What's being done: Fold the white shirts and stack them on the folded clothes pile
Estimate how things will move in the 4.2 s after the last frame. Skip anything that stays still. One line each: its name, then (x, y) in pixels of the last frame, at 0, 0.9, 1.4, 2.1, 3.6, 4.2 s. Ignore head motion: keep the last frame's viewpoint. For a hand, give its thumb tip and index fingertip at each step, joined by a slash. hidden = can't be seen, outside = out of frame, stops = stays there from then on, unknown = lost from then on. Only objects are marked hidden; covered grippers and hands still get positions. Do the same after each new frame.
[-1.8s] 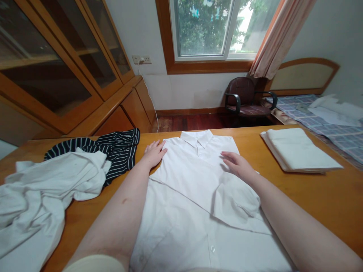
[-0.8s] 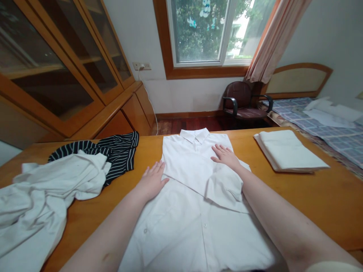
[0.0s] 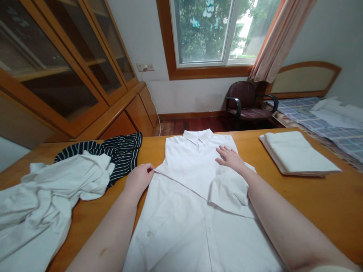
left hand: (152, 170)/(153, 173) (173, 183)/(174, 166) (171, 183)/(173, 165) (173, 175)/(172, 159) (184, 156)/(175, 146) unknown
right hand: (216, 159)/(217, 149) (218, 169)/(224, 171) (224, 170)/(228, 169) (221, 164)/(223, 166) unknown

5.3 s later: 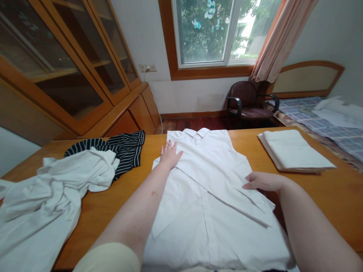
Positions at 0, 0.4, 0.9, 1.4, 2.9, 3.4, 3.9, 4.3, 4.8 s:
left hand: (183, 152)/(176, 143) (179, 173)/(180, 159) (167, 164)/(174, 158) (170, 166)/(173, 167) (179, 169)/(172, 153) (177, 165)/(173, 153) (177, 166)/(173, 153) unknown
right hand: (244, 189)/(251, 192) (240, 180)/(246, 187) (237, 180)/(240, 186) (238, 181)/(241, 187) (233, 171)/(233, 171) (236, 178)/(230, 169) (240, 210)/(238, 186) (247, 218)/(246, 188) (247, 216)/(242, 194)

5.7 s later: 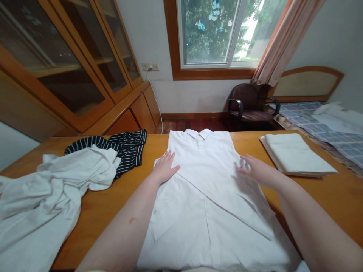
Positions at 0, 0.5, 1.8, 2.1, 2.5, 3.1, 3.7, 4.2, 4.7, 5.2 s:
white collared button-up shirt: (204, 187) (204, 187) (204, 183) (203, 183) (203, 182) (204, 182) (204, 185) (206, 198) (202, 182) (202, 181)
left hand: (179, 166)/(174, 153) (167, 150)/(164, 144) (172, 139)/(167, 133) (171, 142)/(171, 140) (177, 144)/(178, 142) (175, 140)/(175, 139) (175, 145)/(177, 142) (174, 177)/(176, 170) (175, 156)/(174, 150) (173, 153)/(173, 149)
right hand: (238, 170)/(239, 158) (231, 142)/(232, 138) (233, 134)/(235, 130) (231, 137)/(228, 141) (228, 140)/(224, 143) (231, 139)/(226, 138) (236, 141)/(234, 138) (238, 178)/(236, 171) (225, 158)/(225, 150) (229, 152)/(228, 152)

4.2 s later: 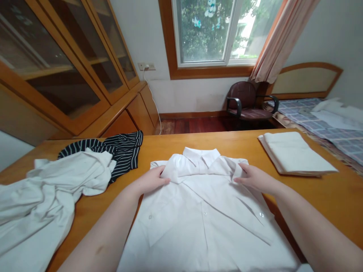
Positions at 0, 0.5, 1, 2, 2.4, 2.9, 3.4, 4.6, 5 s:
white collared button-up shirt: (203, 200) (200, 183) stops
left hand: (170, 180)/(172, 172) (171, 158)/(171, 151) (169, 154)/(170, 150) (168, 155)/(168, 153) (161, 158)/(161, 161) (172, 154)/(173, 155) (188, 160)/(182, 143) (182, 163)/(186, 161) (186, 177)/(187, 176)
right hand: (236, 179)/(234, 172) (223, 159)/(222, 150) (227, 152)/(225, 152) (231, 152)/(230, 152) (231, 154)/(230, 158) (221, 159)/(222, 158) (212, 166)/(212, 149) (220, 164)/(213, 163) (213, 174)/(214, 177)

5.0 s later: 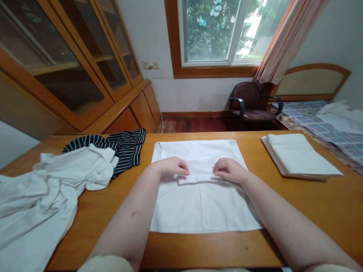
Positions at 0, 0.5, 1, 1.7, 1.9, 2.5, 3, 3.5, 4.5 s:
left hand: (188, 176)/(188, 175) (164, 147)/(162, 150) (163, 148)/(161, 144) (163, 148)/(162, 142) (163, 148)/(162, 143) (164, 149)/(166, 145) (164, 149)/(165, 145) (173, 143)/(174, 143) (179, 178)/(181, 179)
right hand: (214, 174)/(216, 176) (233, 149)/(235, 153) (234, 149)/(235, 152) (232, 150)/(234, 155) (232, 150)/(235, 156) (232, 153)/(236, 158) (231, 153)/(236, 158) (231, 153)/(236, 158) (231, 152)/(237, 153)

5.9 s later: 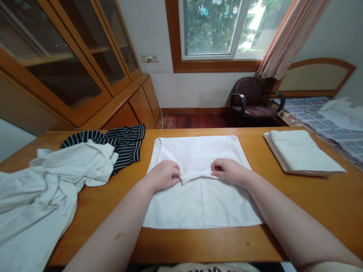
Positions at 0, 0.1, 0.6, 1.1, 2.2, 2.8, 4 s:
left hand: (179, 179)/(180, 180) (178, 180)/(181, 180) (182, 176)/(181, 177) (190, 177)/(189, 177) (191, 176)/(193, 176) (191, 177)/(189, 178) (188, 180)/(185, 182)
right hand: (213, 174)/(215, 173) (214, 175)/(214, 173) (215, 174)/(214, 173) (215, 174)/(218, 174) (216, 170)/(217, 172) (213, 182)/(217, 175) (214, 176)/(220, 180)

